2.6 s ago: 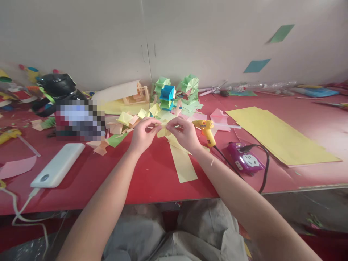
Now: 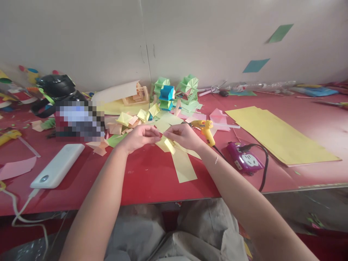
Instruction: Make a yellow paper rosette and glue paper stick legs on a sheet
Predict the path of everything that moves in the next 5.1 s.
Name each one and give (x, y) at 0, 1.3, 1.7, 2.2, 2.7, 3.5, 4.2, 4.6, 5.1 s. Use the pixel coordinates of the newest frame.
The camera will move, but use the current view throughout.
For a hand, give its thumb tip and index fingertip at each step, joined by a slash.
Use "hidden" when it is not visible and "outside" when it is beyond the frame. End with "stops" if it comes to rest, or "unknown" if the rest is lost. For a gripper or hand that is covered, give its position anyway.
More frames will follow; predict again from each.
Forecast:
folded yellow paper unit: (166, 144) (162, 137) (163, 139) (161, 139) (161, 141) (164, 137) (165, 137) (157, 139) (160, 141)
folded yellow paper unit: (125, 119) (125, 119) (125, 119) (125, 119) (125, 119) (126, 114) (126, 109) (157, 127) (158, 131)
left hand: (162, 139)/(160, 136) (162, 131)/(157, 127) (165, 132)/(164, 131) (164, 129)/(163, 128) (165, 135)/(160, 135) (141, 123)/(139, 121) (145, 122)/(140, 116) (155, 123)/(155, 126) (162, 133)/(165, 128)
right hand: (162, 133)/(167, 140) (162, 130)/(167, 130) (162, 130)/(169, 135) (162, 132)/(169, 138) (163, 135)/(170, 141) (166, 130)/(168, 133) (167, 130)/(168, 132) (162, 132)/(164, 133) (163, 131)/(165, 131)

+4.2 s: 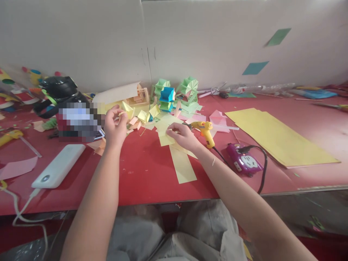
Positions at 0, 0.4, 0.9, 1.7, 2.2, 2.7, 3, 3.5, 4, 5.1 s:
folded yellow paper unit: (166, 138) (158, 140) (161, 142) (158, 169) (148, 171) stops
folded yellow paper unit: (127, 110) (157, 128) (158, 132) (156, 135) (153, 142) (150, 140) (152, 136) (150, 133) (149, 133) (153, 134)
yellow hot glue gun: (206, 130) (206, 130) (206, 130) (206, 130) (203, 129) (206, 116) (190, 119) (198, 120) (177, 120) (172, 134)
left hand: (146, 123)/(141, 117) (156, 125)/(155, 127) (163, 134)/(165, 129) (156, 137)/(160, 133) (153, 136)/(155, 138) (150, 134)/(152, 134) (148, 134)/(150, 132) (145, 131)/(148, 128) (143, 131)/(146, 129) (148, 129)/(145, 126)
right hand: (167, 131)/(168, 133) (162, 133)/(164, 134) (163, 132)/(166, 132) (164, 139)/(166, 137) (187, 140)/(190, 143) (199, 124)/(203, 123) (179, 124)/(184, 129) (185, 125)/(186, 126) (169, 123)/(171, 122) (166, 139)/(164, 135)

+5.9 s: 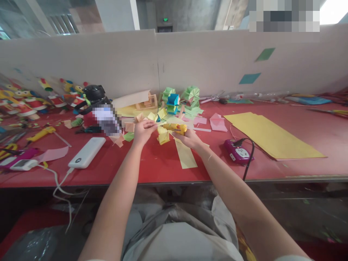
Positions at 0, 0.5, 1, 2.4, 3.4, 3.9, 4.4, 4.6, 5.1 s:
folded yellow paper unit: (162, 129) (162, 127) (158, 128) (154, 126) (158, 126) (158, 126) (157, 125) stops
yellow hot glue gun: (178, 128) (181, 128) (184, 128) (186, 131) stops
left hand: (160, 126)/(155, 123) (158, 125)/(154, 122) (154, 124)/(150, 122) (150, 124)/(147, 122) (155, 125)/(152, 121) (155, 124)/(152, 120) (152, 124)/(150, 120) stops

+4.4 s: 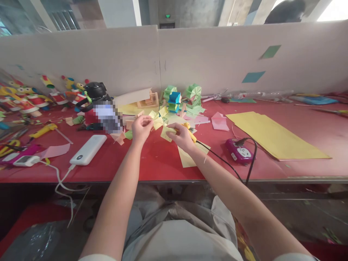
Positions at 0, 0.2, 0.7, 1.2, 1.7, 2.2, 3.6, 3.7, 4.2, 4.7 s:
folded yellow paper unit: (167, 133) (168, 133) (165, 133) (162, 134) (162, 135) (162, 134) (162, 135) (162, 135) (162, 137) (159, 136)
folded yellow paper unit: (158, 123) (157, 123) (157, 122) (159, 127) (159, 129) (160, 129) (161, 132) stops
left hand: (153, 122)/(151, 118) (153, 122)/(151, 118) (152, 122)/(150, 117) (153, 129)/(151, 125) (154, 132)/(152, 128) (155, 133)/(154, 128) (157, 135)/(158, 131) (156, 135)/(157, 131) (161, 137)/(161, 137) (162, 138)/(161, 138)
right hand: (166, 132)/(166, 129) (165, 132)/(167, 132) (165, 130)/(167, 128) (164, 132)/(167, 131) (164, 131)/(166, 129) (165, 132)/(162, 125) (162, 135)/(167, 136) (162, 135)/(167, 136) (163, 136)/(165, 139) (163, 135)/(163, 137)

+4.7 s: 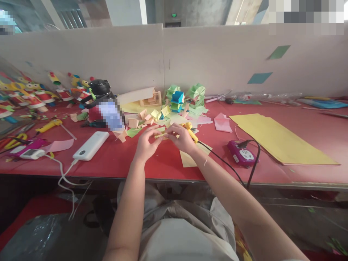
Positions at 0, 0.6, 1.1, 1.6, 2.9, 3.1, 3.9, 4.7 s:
folded yellow paper unit: (160, 134) (160, 136) (168, 138) (166, 138) (161, 130) (162, 130) (162, 129) (160, 126)
folded yellow paper unit: (160, 130) (159, 135) (165, 137) (164, 137) (159, 130) (160, 130) (160, 129) (158, 127)
yellow hot glue gun: (190, 129) (190, 129) hidden hidden (184, 125) (182, 126) stops
left hand: (164, 137)/(162, 136) (163, 136)/(162, 135) (167, 145)/(163, 129) (170, 144)/(165, 131) (163, 136)/(161, 124) (163, 136)/(161, 124) (165, 133)/(161, 121) (163, 131)/(158, 120)
right hand: (164, 133)/(165, 136) (164, 134)/(164, 129) (166, 132)/(162, 130) (163, 132)/(169, 130) (179, 130)/(182, 134) (178, 131)/(180, 135) stops

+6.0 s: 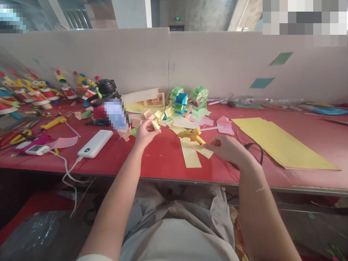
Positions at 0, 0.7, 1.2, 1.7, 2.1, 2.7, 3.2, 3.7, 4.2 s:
folded peach paper unit: (125, 135) (125, 135) (130, 129) (136, 121) (170, 130) (164, 129) (163, 131) stops
right hand: (201, 146)/(210, 149) (144, 120)/(140, 119) (124, 135)/(120, 133) (146, 119)/(139, 119) (174, 128)/(166, 126) (167, 124)/(162, 124) (162, 126)/(159, 125) stops

